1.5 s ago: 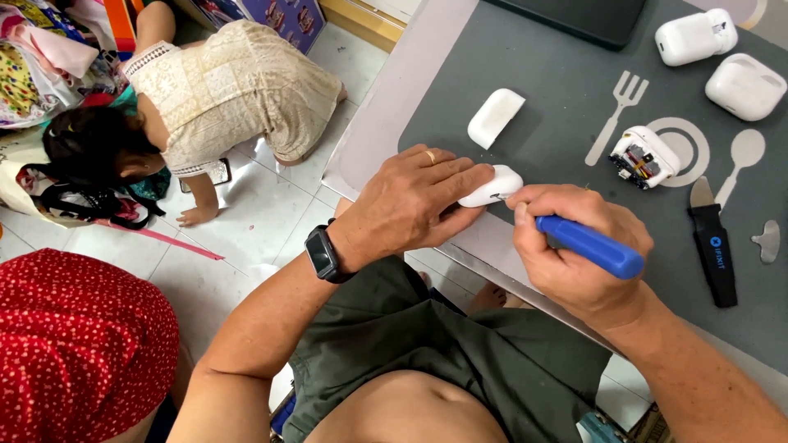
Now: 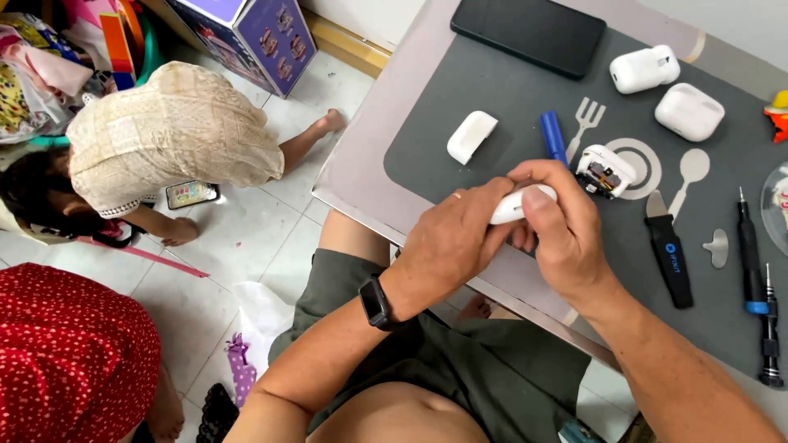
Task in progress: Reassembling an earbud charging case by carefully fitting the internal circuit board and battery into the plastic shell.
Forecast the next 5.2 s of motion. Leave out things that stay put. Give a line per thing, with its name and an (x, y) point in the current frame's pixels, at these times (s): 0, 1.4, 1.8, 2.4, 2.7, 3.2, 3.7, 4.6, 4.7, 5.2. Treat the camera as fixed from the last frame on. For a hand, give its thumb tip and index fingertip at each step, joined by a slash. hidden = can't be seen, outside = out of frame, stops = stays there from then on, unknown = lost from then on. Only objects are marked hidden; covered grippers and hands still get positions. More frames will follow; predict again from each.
white earbud charging case shell with hinged lid: (522, 203) (500, 201) (474, 200) (477, 210) (478, 210) (478, 211) (478, 210) stops
blue-handled screwdriver: (555, 145) (555, 145) (551, 160) (610, 214) (572, 218) (568, 219) (563, 219) (603, 205) (590, 211) (573, 216)
left hand: (515, 217)/(510, 184) (502, 223)/(505, 178) (470, 223)/(467, 188) (475, 219)/(477, 195) (476, 219)/(478, 201) (477, 223)/(479, 196) (477, 228)/(483, 198) (475, 213)/(478, 193) stops
right hand: (533, 188)/(510, 178) (554, 185)/(543, 133) (540, 183)/(567, 183) (540, 207)/(540, 212) (508, 207)/(512, 217) (508, 207)/(509, 216) (501, 213)/(508, 215) (532, 193)/(533, 200) (521, 200)/(520, 208) (512, 198)/(514, 206)

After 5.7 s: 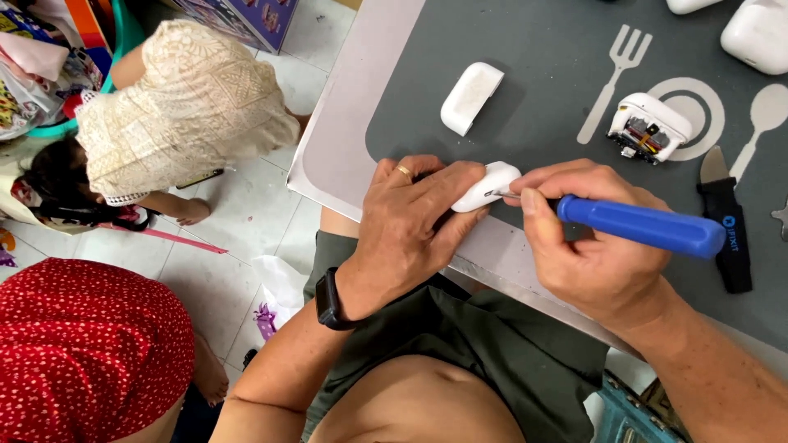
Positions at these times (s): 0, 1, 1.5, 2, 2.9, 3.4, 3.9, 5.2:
white earbud charging case shell with hinged lid: (486, 186) (491, 197) (542, 194) (534, 187) (471, 192) (471, 185) (472, 176) (477, 164)
blue-handled screwdriver: (609, 218) (565, 120) (565, 120) (565, 120) (654, 113) (623, 245) (619, 224) (646, 194)
left hand: (481, 198)/(480, 174) (487, 224)/(492, 181) (534, 226)/(541, 179) (514, 198)/(526, 151) (453, 201)/(478, 173) (460, 202)/(472, 168) (478, 187)/(468, 171) (468, 169)/(478, 155)
right hand: (530, 186)/(539, 198) (537, 176)/(531, 143) (556, 181)/(543, 180) (553, 172)/(532, 169) (603, 160)/(609, 158) (535, 204)/(534, 212) (529, 185)/(540, 206) (549, 161)/(540, 162)

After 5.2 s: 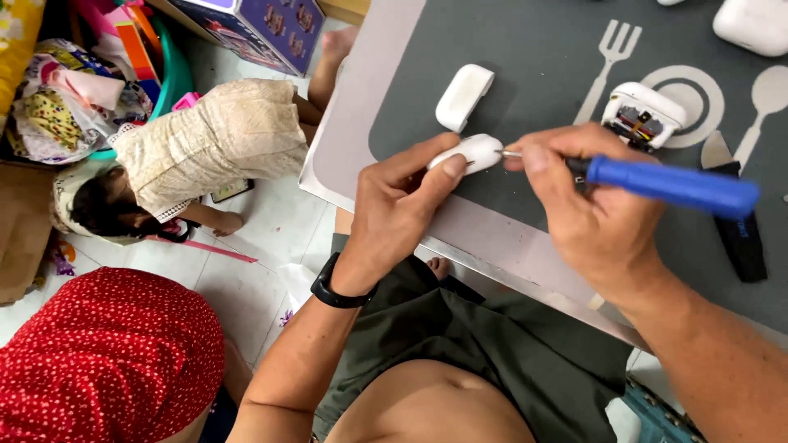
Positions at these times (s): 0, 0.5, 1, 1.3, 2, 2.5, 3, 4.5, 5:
white earbud charging case shell with hinged lid: (468, 155) (463, 166) (463, 169) (462, 172) (463, 171) (464, 174) (463, 174) (473, 199) (476, 189)
blue-handled screwdriver: (633, 176) (612, 204) (597, 204) (604, 199) (620, 206) (607, 201) (603, 197) (591, 77) (591, 77)
left hand: (457, 160)/(470, 148) (447, 173)/(462, 152) (451, 175)/(464, 153) (448, 173)/(466, 157) (451, 178)/(468, 158) (458, 180)/(469, 159) (458, 178)/(465, 155) (464, 225)/(462, 169) (466, 211)/(469, 157)
right hand: (532, 147)/(526, 150) (510, 171)/(515, 184) (495, 176)/(498, 192) (500, 174)/(502, 191) (509, 178)/(513, 191) (497, 173)/(500, 193) (496, 174)/(492, 186) (487, 188)/(501, 183) (489, 180)/(490, 161)

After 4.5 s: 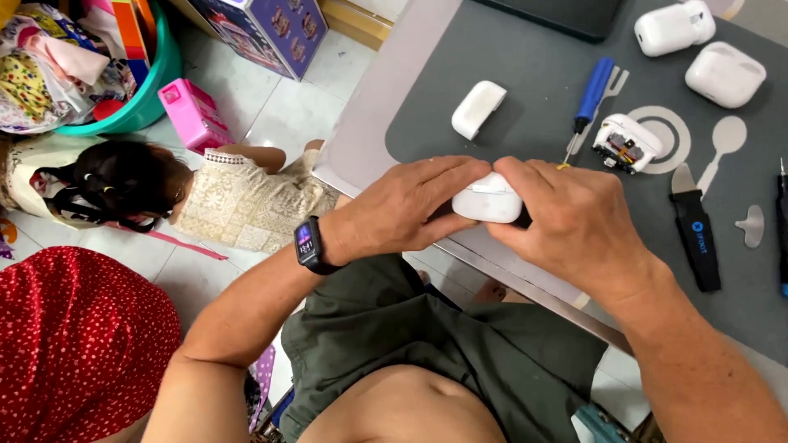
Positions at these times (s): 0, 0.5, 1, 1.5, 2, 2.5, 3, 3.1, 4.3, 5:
white earbud charging case shell with hinged lid: (488, 198) (491, 189) (496, 166) (516, 161) (520, 158) (528, 149) (530, 138) (534, 143) (544, 143) (550, 151)
left hand: (477, 221)/(486, 167) (481, 208)/(492, 158) (521, 181)/(494, 136) (515, 201)/(525, 121) (497, 146)/(509, 108) (505, 137)/(507, 109) (509, 135)/(511, 154) (520, 139)/(518, 168) (502, 128)/(522, 117) (513, 165)/(530, 150)
right hand: (497, 191)/(514, 186) (500, 184)/(506, 165) (525, 193)/(512, 121) (552, 168)/(511, 156) (523, 187)/(506, 147) (554, 151)/(514, 142) (571, 139)/(533, 123) (569, 133)/(531, 175) (577, 137)/(549, 168) (544, 164)/(543, 162)

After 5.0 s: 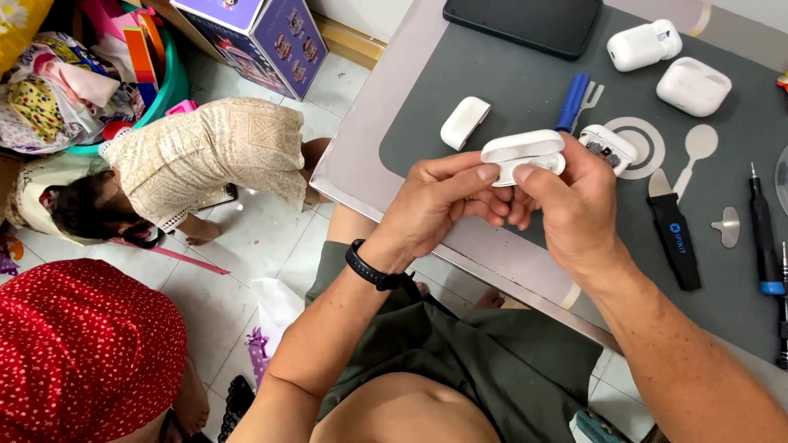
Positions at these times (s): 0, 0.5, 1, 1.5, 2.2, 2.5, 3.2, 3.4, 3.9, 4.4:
white earbud charging case shell with hinged lid: (523, 158) (532, 151) (534, 155) (531, 156) (513, 158) (505, 160) (480, 173) (477, 175) (495, 169) (486, 163)
left hand: (489, 172)/(505, 158) (494, 163)/(513, 152) (495, 168)/(516, 154) (500, 169)/(514, 157) (480, 149)/(499, 132) (478, 157)/(488, 125) (448, 147)/(456, 122) (450, 144)/(461, 138) (471, 167)/(479, 135) (472, 165)/(468, 124)
right hand: (517, 170)/(518, 169) (531, 152)/(527, 163) (527, 154)/(528, 165) (531, 157)/(530, 170) (506, 178)/(508, 172) (499, 179)/(499, 176) (482, 203)/(485, 171) (478, 206)/(480, 170) (488, 198)/(491, 170) (490, 187)/(485, 167)

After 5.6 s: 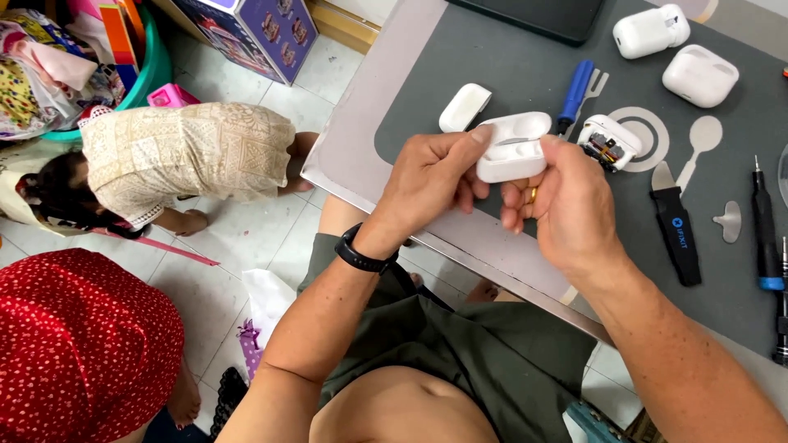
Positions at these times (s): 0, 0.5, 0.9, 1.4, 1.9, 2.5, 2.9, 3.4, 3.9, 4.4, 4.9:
white earbud charging case shell with hinged lid: (513, 146) (519, 144) (528, 145) (530, 141) (534, 149) (520, 153) (505, 152) (505, 164) (500, 162) (462, 153) (459, 142)
blue-handled screwdriver: (570, 105) (570, 105) (570, 105) (570, 105) (570, 105) (570, 105) (570, 105) (570, 105) (570, 105) (570, 105) (552, 109)
left hand: (486, 131)/(484, 184) (484, 145)/(500, 157) (493, 151)/(511, 151) (490, 149)/(509, 150) (500, 143)/(499, 119) (515, 180)/(514, 145) (482, 149)/(496, 152) (479, 160)/(491, 166) (476, 157)/(487, 166) (454, 163)/(454, 158) (438, 145)/(461, 139)
right hand: (548, 135)/(507, 175) (554, 137)/(514, 175) (558, 143)/(530, 169) (567, 135)/(525, 168) (572, 114)/(537, 173) (552, 120)/(524, 178) (537, 147)/(526, 145) (521, 177)/(515, 162) (521, 171)/(511, 163) (697, 118)/(691, 129) (564, 136)/(574, 165)

